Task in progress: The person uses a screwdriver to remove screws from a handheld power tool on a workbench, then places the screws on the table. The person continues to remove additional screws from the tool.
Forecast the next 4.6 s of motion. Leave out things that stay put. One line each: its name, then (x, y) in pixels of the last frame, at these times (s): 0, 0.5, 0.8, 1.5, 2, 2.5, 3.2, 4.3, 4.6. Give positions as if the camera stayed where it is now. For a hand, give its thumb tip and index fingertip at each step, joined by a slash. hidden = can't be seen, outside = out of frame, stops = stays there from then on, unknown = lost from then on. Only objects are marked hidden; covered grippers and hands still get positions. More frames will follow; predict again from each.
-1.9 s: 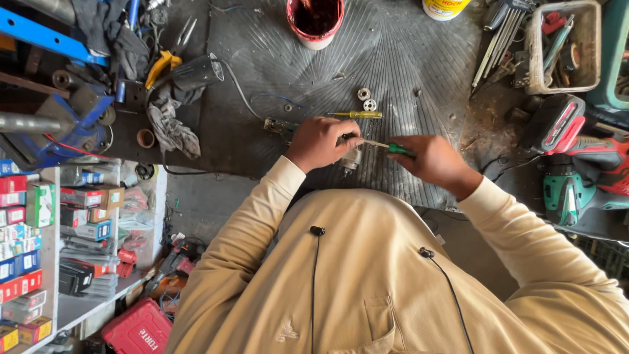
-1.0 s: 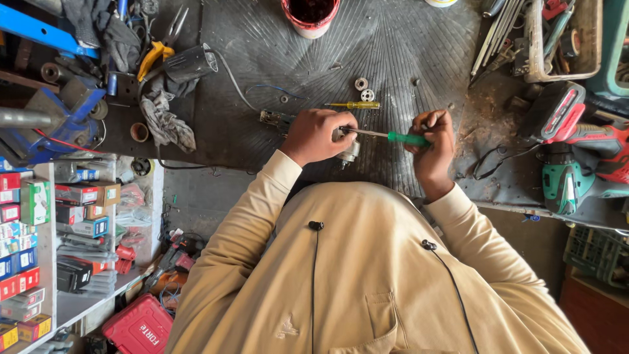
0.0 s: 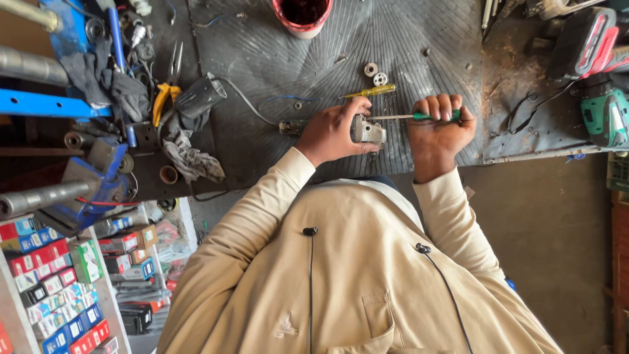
green-handled screwdriver: (413, 116) (414, 119) (416, 119) (404, 137) (404, 135) (409, 130) (411, 131) (434, 118) (429, 125)
left hand: (376, 149)/(367, 105) (378, 148)/(370, 102) (380, 148)/(370, 102) (361, 156)/(359, 100) (366, 144)/(364, 110) (397, 136)/(390, 127) (373, 114)/(370, 107) (369, 129)/(359, 122) (367, 128)/(360, 123)
right hand: (470, 93)/(462, 100) (464, 96)/(458, 98) (466, 92)/(461, 97) (418, 134)/(409, 150) (408, 148)/(404, 142) (414, 139)/(419, 120) (418, 143)/(424, 129) (431, 130)/(437, 126) (422, 135)/(426, 132)

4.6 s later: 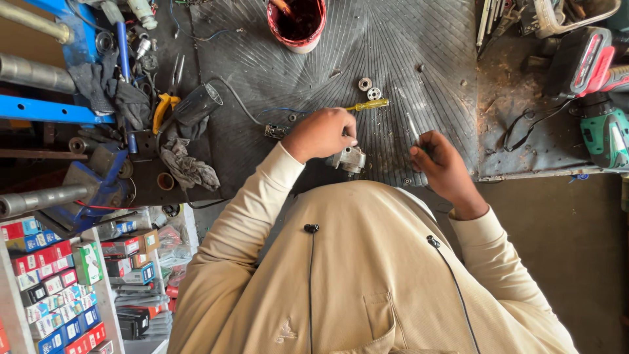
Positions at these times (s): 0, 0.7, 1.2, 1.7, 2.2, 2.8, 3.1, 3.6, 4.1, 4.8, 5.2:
green-handled screwdriver: (418, 141) (397, 150) (398, 149) (396, 148) (396, 147) (396, 147) (393, 155) (375, 149) (381, 132) (381, 186) (387, 177)
small metal screw: hidden hidden hidden (351, 136) (352, 134) (348, 94) (344, 87) (337, 75) stops
left hand: (355, 142)/(348, 136) (353, 144)/(346, 136) (356, 145)/(352, 136) (360, 149)/(352, 139) (356, 140)/(351, 136) (359, 101)/(352, 96) (337, 72)/(333, 64) (339, 165)/(329, 119) (335, 177)/(340, 135) (352, 169)/(334, 130) (354, 168)/(332, 127)
right hand: (411, 150)/(415, 147) (392, 158)/(397, 155) (392, 157)/(397, 154) (388, 156)/(394, 154) (389, 155)/(394, 153) (388, 156)/(395, 154) (374, 174)/(380, 152) (358, 152)/(360, 134) (375, 136)/(382, 134) (380, 196)/(385, 180) (389, 189)/(393, 175)

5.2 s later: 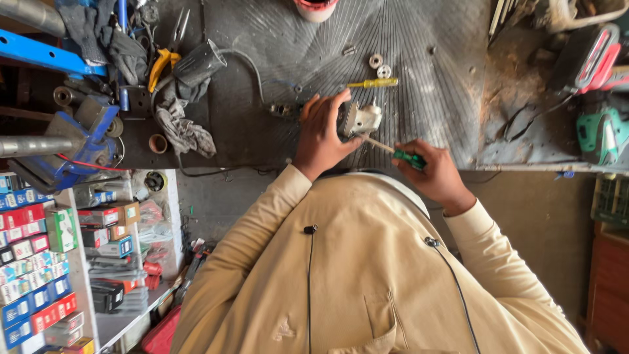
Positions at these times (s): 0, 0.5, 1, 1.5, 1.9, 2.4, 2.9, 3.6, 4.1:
green-handled screwdriver: (394, 151) (398, 149) (400, 139) (396, 131) (402, 131) stops
angle grinder: (328, 115) (332, 114) (331, 111) (330, 107) (332, 105) stops
left hand: (362, 139)/(347, 92) (367, 138)/(350, 88) (358, 141)/(359, 90) (359, 138)/(360, 87) (361, 136)/(360, 84) (363, 132)/(360, 80) stops
right hand: (395, 163)/(400, 149) (400, 162)/(404, 148) (406, 134)/(398, 150) (399, 141)/(399, 134) (402, 133)/(398, 141) (402, 139)/(403, 127) (418, 126)/(414, 124) (414, 126)/(410, 139) (405, 123)/(401, 145)

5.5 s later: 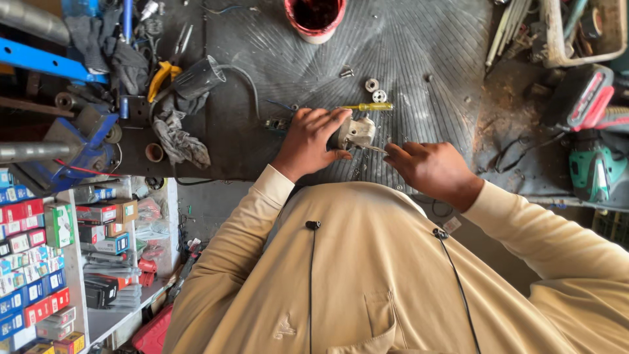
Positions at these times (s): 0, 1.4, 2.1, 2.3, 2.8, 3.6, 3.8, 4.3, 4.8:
green-handled screwdriver: (387, 151) (396, 152) (394, 148) (394, 141) stops
left hand: (352, 159)/(349, 109) (345, 155)/(347, 110) (345, 150)/(344, 105) stops
right hand: (391, 166)/(391, 150) (448, 149)/(445, 148) (447, 146)/(435, 153) (447, 132)/(437, 141) (446, 135)/(436, 143) (446, 138)/(438, 143) (443, 134)/(435, 140) (446, 137)/(437, 144) (446, 136)/(437, 138)

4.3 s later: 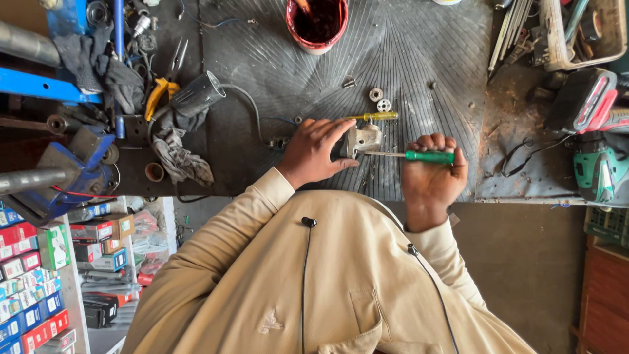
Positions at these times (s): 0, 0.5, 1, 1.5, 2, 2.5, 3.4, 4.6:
green-handled screwdriver: (406, 154) (407, 155) (407, 154) (406, 156) (407, 154) (407, 155) (405, 162) (403, 168)
left hand: (356, 165)/(352, 119) (356, 165)/(352, 119) (356, 166)/(352, 119) (356, 167)/(353, 120) (355, 166)/(352, 118) (355, 166)/(351, 119) (352, 172)/(348, 126) (384, 165)/(393, 161)
right hand: (459, 149)/(450, 157) (459, 149)/(450, 151) (460, 152)/(451, 155) (458, 150)/(450, 151) (462, 151)/(453, 151) (456, 149)/(448, 144) (414, 173)/(415, 161) (402, 171)/(401, 165)

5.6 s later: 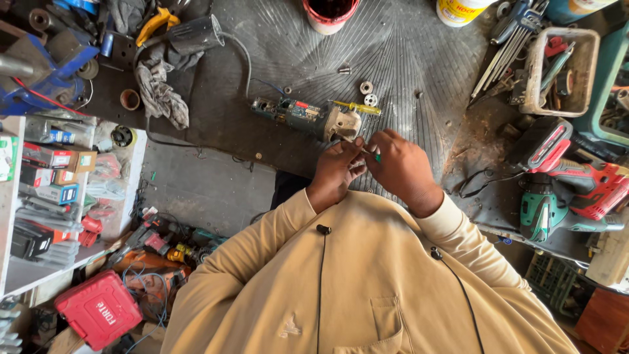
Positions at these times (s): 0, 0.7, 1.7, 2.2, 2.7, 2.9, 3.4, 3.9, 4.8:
green-handled screwdriver: (374, 154) (402, 148) (388, 144) (387, 152) (378, 156) stops
small metal screw: (358, 147) hidden (353, 68) (355, 51) stops
left hand: (361, 136)/(357, 148) (345, 141)/(348, 135) (350, 78)/(349, 72) (343, 135)/(339, 113) (342, 140)/(335, 122) (343, 140)/(335, 122) (342, 140)/(334, 122) (342, 139)/(334, 122) (333, 154)/(337, 117)
right hand: (364, 155)/(372, 148) (399, 158)/(394, 134) (388, 157)/(389, 137) (390, 162)/(393, 148) (379, 166)/(383, 154) (378, 165)/(381, 155) (377, 167)/(381, 157) (379, 162)/(379, 159) (383, 148)/(370, 167)

